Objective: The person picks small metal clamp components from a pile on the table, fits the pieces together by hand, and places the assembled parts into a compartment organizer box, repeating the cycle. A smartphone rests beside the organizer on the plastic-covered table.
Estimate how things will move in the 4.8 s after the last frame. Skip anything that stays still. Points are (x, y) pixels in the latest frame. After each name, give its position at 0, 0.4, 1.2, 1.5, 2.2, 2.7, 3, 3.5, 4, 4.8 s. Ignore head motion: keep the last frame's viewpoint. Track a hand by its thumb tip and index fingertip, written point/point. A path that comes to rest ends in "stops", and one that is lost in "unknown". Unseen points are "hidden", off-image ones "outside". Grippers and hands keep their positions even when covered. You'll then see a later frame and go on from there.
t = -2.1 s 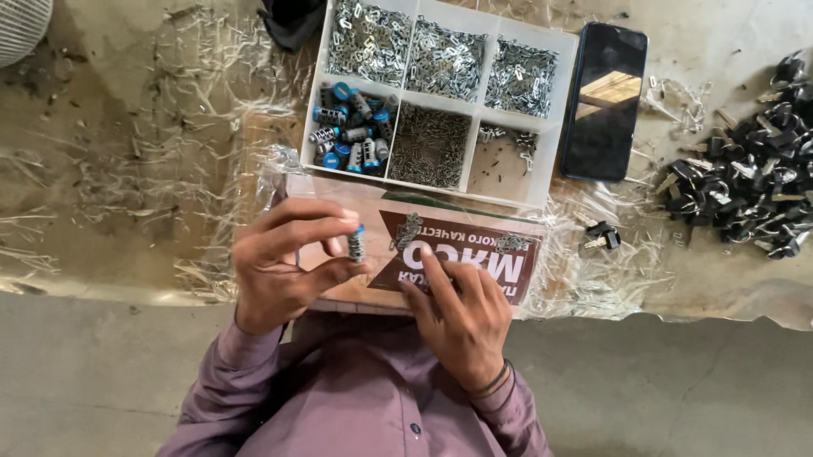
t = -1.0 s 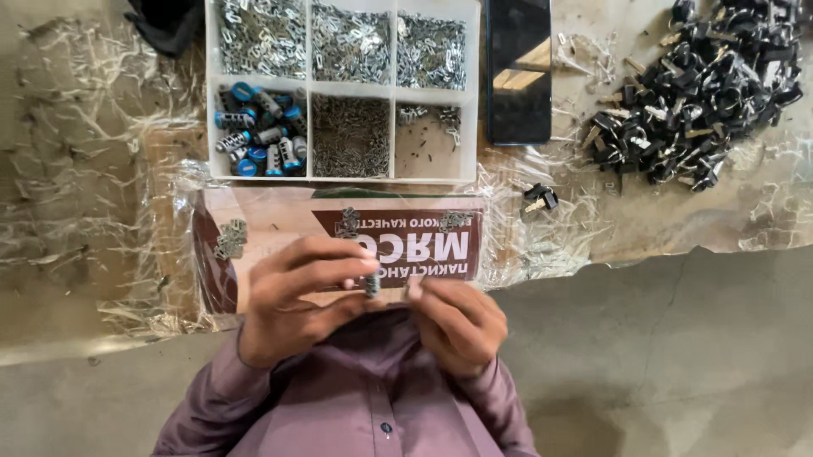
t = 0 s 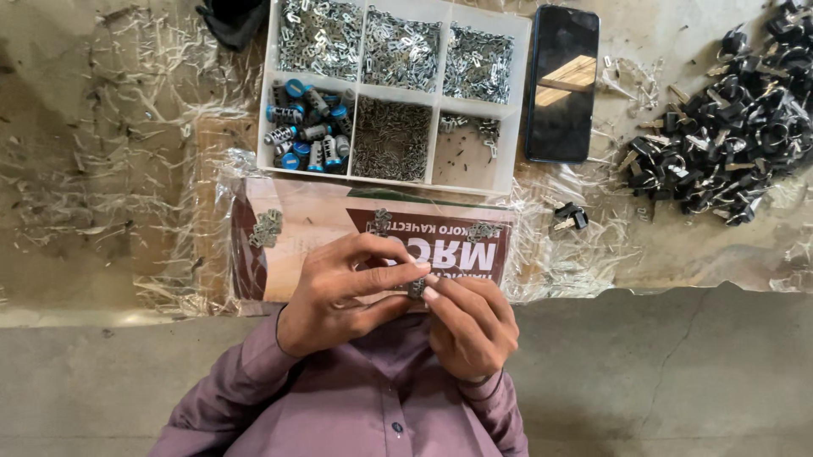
blue-capped lock cylinder: (417, 287) (423, 298) (430, 285) (443, 299) (428, 298) (425, 292) (431, 296) (446, 276) (428, 262) (418, 279)
black-headed keys on a ring: (570, 216) (570, 216) (570, 216) (570, 216) (570, 216) (570, 216) (570, 216) (570, 216) (514, 278) (481, 282)
left hand: (406, 304)/(420, 267) (418, 316)/(430, 280) (424, 301)/(434, 265) (437, 320)/(448, 283) (421, 315)/(429, 279) (419, 312)/(429, 272) (422, 315)/(432, 274) (427, 287)/(448, 263) (423, 270)/(435, 251) (413, 286)/(421, 265)
right hand: (435, 293)/(435, 290) (444, 286)/(466, 268) (453, 311)/(466, 291) (469, 327)/(475, 319) (439, 311)/(445, 305) (443, 299)/(448, 291) (460, 309)/(461, 289) (520, 262)/(526, 255) (512, 282)/(524, 260) (464, 290)/(477, 264)

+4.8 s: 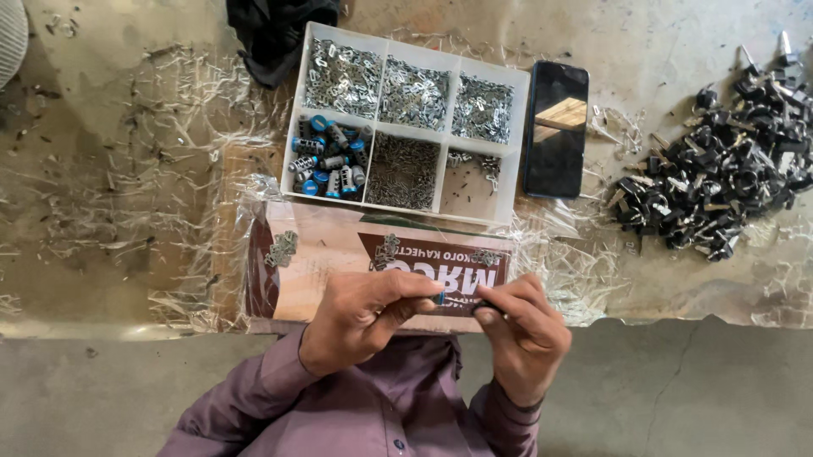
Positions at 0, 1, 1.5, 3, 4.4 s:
blue-capped lock cylinder: (432, 298) (411, 301) (376, 394) hidden hidden
black-headed keys on a ring: (483, 306) (448, 301) (419, 363) hidden hidden
left hand: (427, 305)/(435, 285) (404, 312)/(403, 273) (276, 260)/(307, 227) (305, 254)/(334, 219) (469, 300)/(499, 260)
right hand: (471, 310)/(484, 287) (430, 307)/(439, 284) (417, 388)/(404, 372) (388, 313)/(391, 290) (503, 296)/(520, 270)

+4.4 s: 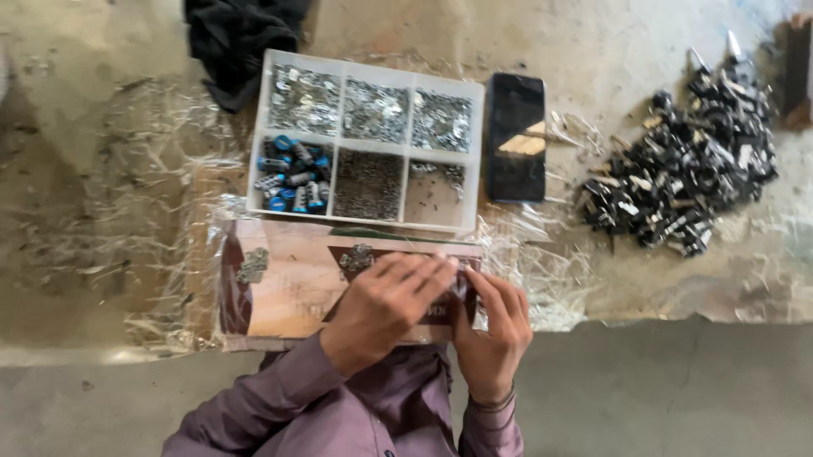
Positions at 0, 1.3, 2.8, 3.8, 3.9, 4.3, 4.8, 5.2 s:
blue-capped lock cylinder: hidden (345, 274) (308, 156) (312, 164) (309, 166) (311, 176) (295, 152) (299, 161)
left hand: (425, 302)/(449, 261) (335, 316)/(342, 284) (313, 179)/(298, 132) (317, 184)/(297, 143) (316, 187)/(296, 143) (321, 197)/(302, 150) (302, 178)/(282, 127) (305, 182)/(283, 134)
right hand: (462, 297)/(474, 270) (387, 291)/(398, 258) (352, 166)/(349, 154) (340, 167)/(345, 171) (337, 179)/(342, 174) (353, 188)/(356, 172) (351, 172)/(363, 162) (341, 168)/(353, 164)

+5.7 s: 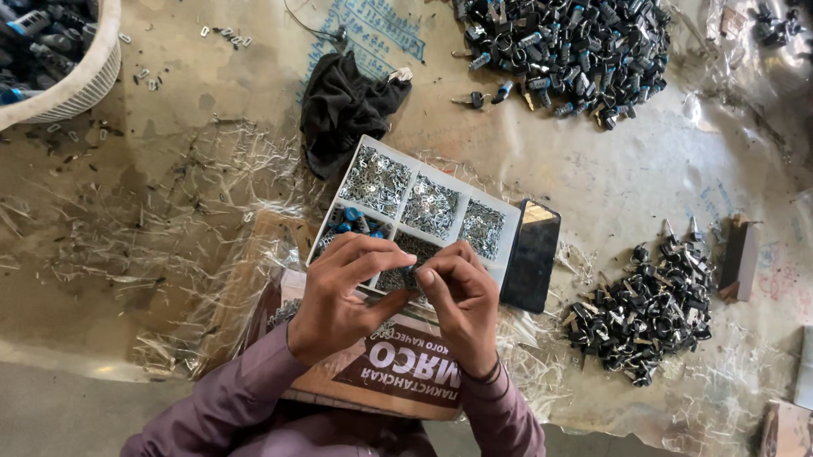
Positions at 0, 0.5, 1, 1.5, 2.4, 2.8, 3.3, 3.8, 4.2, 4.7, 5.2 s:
blue-capped lock cylinder: (410, 278) (407, 280) (402, 280) (400, 283) (403, 273) (395, 273) (388, 277) (389, 278) (387, 275) (387, 281) (384, 281)
left hand: (409, 293)/(409, 258) (400, 292)/(410, 262) (398, 292)/(401, 260) (402, 297)/(401, 264) (398, 288)/(401, 253) (394, 290)/(394, 254) (383, 285)/(389, 260) (389, 287)/(392, 261) (385, 285)/(386, 257) (391, 299)/(384, 262) (387, 295)/(383, 263)
right hand: (423, 274)/(422, 275) (426, 274)/(426, 274) (424, 277)/(424, 274) (412, 284)/(415, 286) (416, 265)/(425, 265) (422, 254)/(428, 253) (404, 282)/(406, 271) (411, 267)/(419, 257) (409, 268)/(411, 256) (406, 269)/(407, 275) (398, 273)/(404, 274)

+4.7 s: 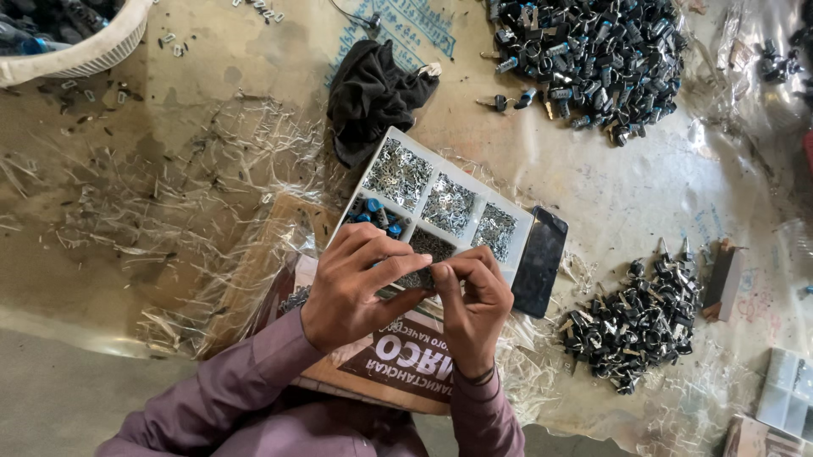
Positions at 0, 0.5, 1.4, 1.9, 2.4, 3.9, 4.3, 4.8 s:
blue-capped lock cylinder: (426, 277) (422, 276) (428, 276) (428, 277) (429, 276) (438, 275) (461, 281) (467, 286)
left hand: (427, 295)/(425, 257) (422, 290)/(424, 258) (422, 290)/(429, 259) (423, 292)/(428, 260) (425, 289)/(427, 257) (434, 292)/(436, 256) (461, 295)/(462, 265) (464, 299)/(468, 268)
right hand: (440, 266)/(439, 271) (431, 270)/(436, 270) (437, 268)/(442, 269) (449, 274)/(450, 283) (453, 270)/(449, 277) (447, 283)/(454, 268) (573, 314)/(587, 306) (621, 313)/(626, 301)

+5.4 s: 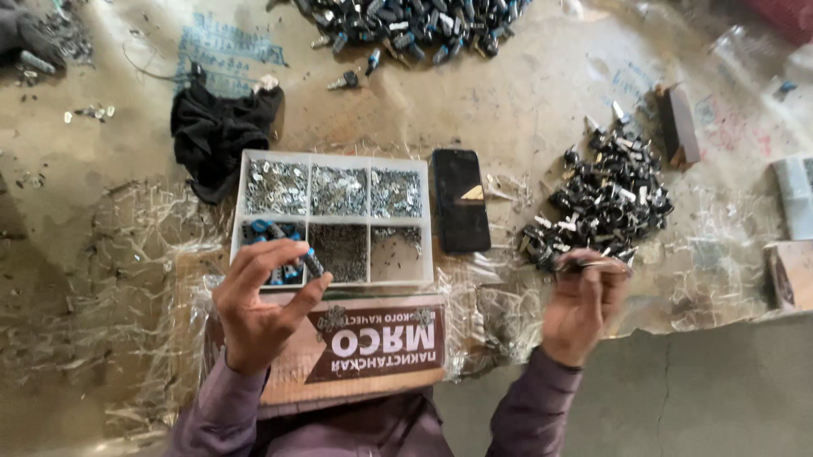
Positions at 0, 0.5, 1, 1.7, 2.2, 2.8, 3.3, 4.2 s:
blue-capped lock cylinder: (313, 263) (349, 337) (415, 368) (401, 359) (389, 368) (373, 377) (286, 361) (357, 375)
black-headed keys on a ring: (578, 267) (480, 294) stops
left hand: (323, 275)/(302, 249) (362, 353)/(339, 327) (418, 381)/(411, 353) (398, 373)/(398, 344) (384, 383)/(389, 349) (371, 395)/(375, 362) (291, 377)/(278, 347) (352, 392)/(354, 357)
right hand: (594, 267)/(595, 263) (489, 287)/(482, 276) (436, 363)/(441, 350) (421, 386)/(427, 381) (407, 365)/(411, 358) (396, 377)/(401, 362) (322, 389)/(334, 336) (374, 375)/(377, 370)

